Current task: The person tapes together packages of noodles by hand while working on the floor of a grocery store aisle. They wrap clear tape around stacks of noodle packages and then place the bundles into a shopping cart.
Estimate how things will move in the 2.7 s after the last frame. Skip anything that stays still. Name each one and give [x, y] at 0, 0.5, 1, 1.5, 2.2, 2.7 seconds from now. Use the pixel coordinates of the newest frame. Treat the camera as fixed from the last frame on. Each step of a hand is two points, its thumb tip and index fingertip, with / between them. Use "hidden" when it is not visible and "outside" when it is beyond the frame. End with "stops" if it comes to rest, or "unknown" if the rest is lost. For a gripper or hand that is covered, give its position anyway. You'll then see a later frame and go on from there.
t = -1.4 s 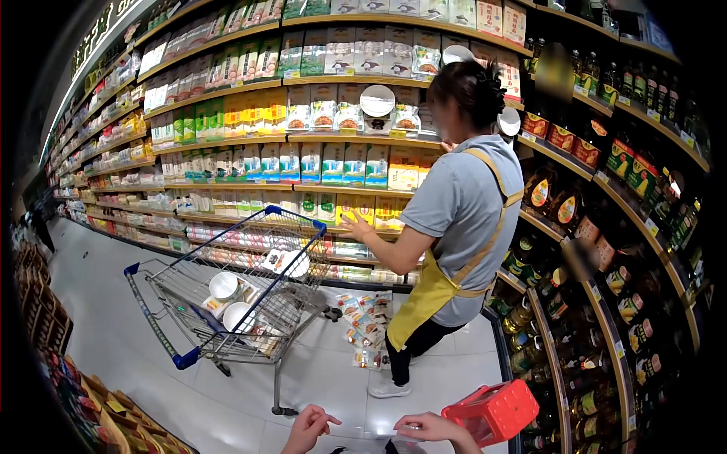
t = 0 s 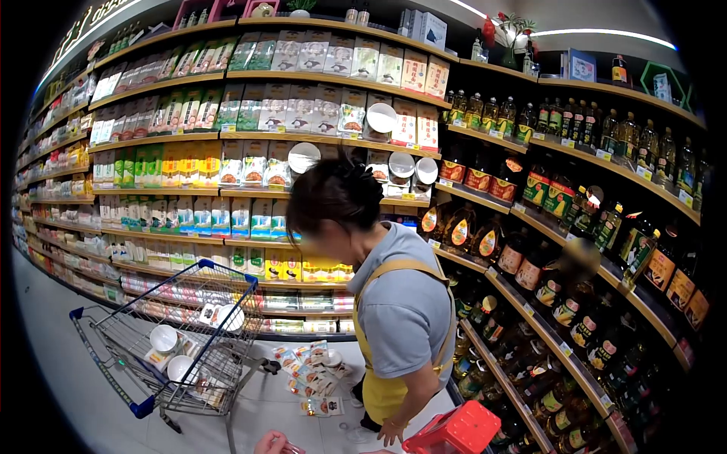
strip of clear tape: hidden hidden outside outside [314, 453] outside
left hand: [284, 438]/[290, 440] [299, 448]/[301, 445] [294, 447]/[296, 450] [287, 446]/[288, 450] [278, 438]/[280, 443] [281, 442]/[282, 447]

